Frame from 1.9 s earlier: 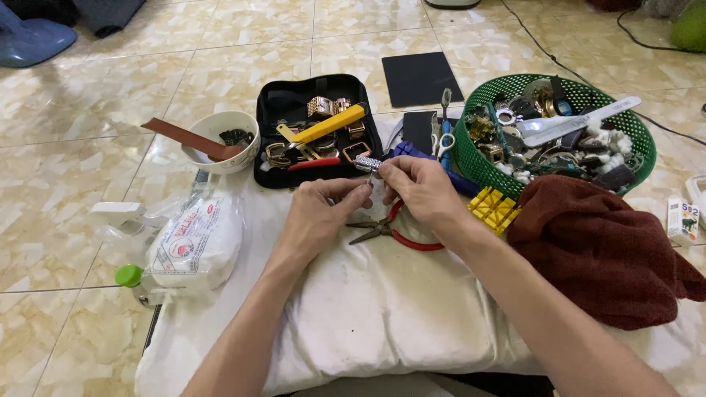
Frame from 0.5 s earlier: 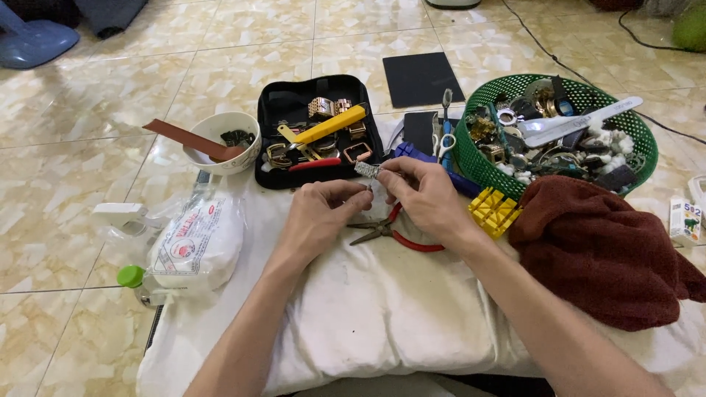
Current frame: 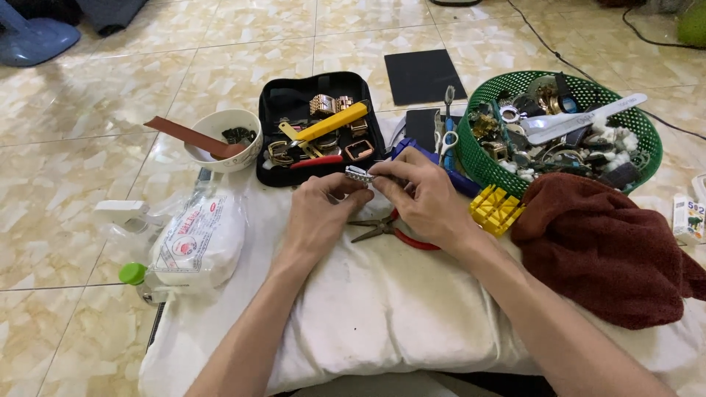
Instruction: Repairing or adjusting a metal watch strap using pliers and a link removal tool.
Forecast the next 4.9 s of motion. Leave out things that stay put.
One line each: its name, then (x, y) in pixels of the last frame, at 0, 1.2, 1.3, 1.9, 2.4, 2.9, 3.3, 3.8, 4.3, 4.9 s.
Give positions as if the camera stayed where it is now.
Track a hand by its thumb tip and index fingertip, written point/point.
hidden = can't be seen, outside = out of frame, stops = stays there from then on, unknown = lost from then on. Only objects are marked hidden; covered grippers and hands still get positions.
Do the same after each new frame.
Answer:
left hand: (372, 196)/(365, 190) (360, 181)/(359, 171) (364, 184)/(361, 176) (362, 178)/(360, 167) (363, 183)/(361, 176) (363, 180)/(360, 169) (360, 181)/(357, 172) (367, 194)/(348, 167) (368, 193)/(349, 165) (355, 182)/(354, 170)
right hand: (378, 182)/(369, 171) (372, 175)/(364, 171) (373, 179)/(363, 175) (371, 170)/(361, 167) (377, 174)/(364, 169) (376, 174)/(364, 164) (376, 173)/(363, 170) (383, 167)/(368, 174) (375, 174)/(361, 169) (376, 176)/(364, 173)

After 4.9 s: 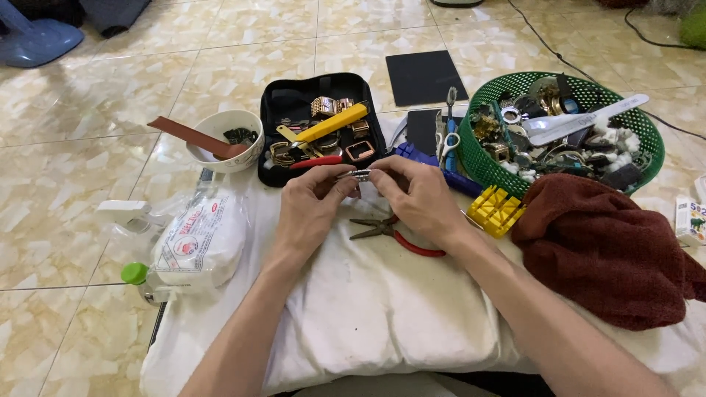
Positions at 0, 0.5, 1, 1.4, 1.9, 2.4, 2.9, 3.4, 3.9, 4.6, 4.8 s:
small watchmaker's hammer: hidden hidden (436, 195) (425, 190) (425, 161) (403, 178) (404, 179) (398, 186) (397, 183) stops
blue link removal tool: (417, 156) (417, 156) (417, 156) (417, 156) (430, 143) (415, 165) stops
right hand: (376, 176)/(365, 172) (428, 172)/(418, 164) (433, 195)/(437, 191) (437, 185)/(442, 194) (437, 170)/(436, 167) (420, 189)/(415, 191) (420, 191)/(410, 191) (414, 200)/(404, 203) (417, 200)/(405, 200) stops

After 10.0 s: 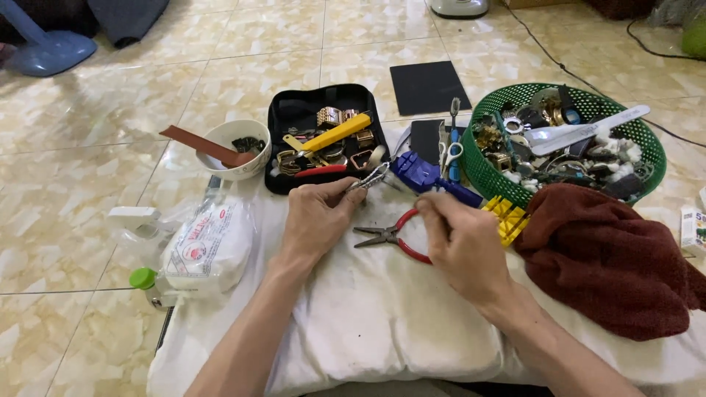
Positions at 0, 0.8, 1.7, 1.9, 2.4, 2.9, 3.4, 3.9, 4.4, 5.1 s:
silver metal watch strap: (372, 176) (367, 179) (367, 178) (367, 178) (365, 176) (356, 178) (350, 175) (348, 177) (348, 178) (351, 197)
small watchmaker's hammer: (405, 186) (401, 193) (401, 192) (399, 193) (404, 189) (398, 193) (396, 193) stops
left hand: (363, 192)/(361, 181) (362, 192)/(361, 178) (362, 192)/(363, 179) (363, 192)/(364, 178) (363, 187)/(363, 176) (353, 189)/(357, 172) (350, 185)/(351, 167) (339, 177)/(348, 168) (350, 187)/(349, 169) (366, 205)/(351, 190)

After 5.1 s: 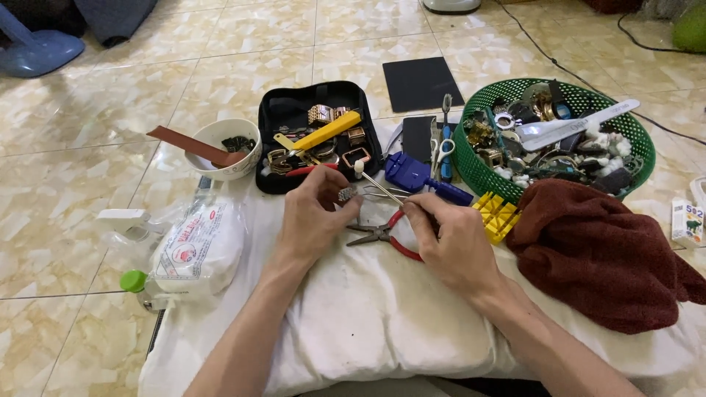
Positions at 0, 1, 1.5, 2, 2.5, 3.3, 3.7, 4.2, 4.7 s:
silver metal watch strap: (346, 194) (347, 191) (346, 174) (343, 183) (340, 182) (347, 173) stops
small watchmaker's hammer: (387, 192) (390, 188) (395, 186) (399, 182) (390, 186) (390, 171) stops
left hand: (362, 202)/(346, 188) (354, 220)/(361, 174) (355, 193)/(345, 183) (359, 186)/(348, 177) (351, 178)/(354, 172) (349, 178)/(352, 182) (348, 178)/(353, 184) (347, 180)/(352, 183) (346, 179)/(350, 172)
right hand: (408, 212)/(401, 206) (412, 207)/(404, 204) (414, 205)/(406, 200) (417, 204)/(408, 191) (405, 205)/(397, 196) (416, 195)/(402, 180) (413, 194)/(397, 184) stops

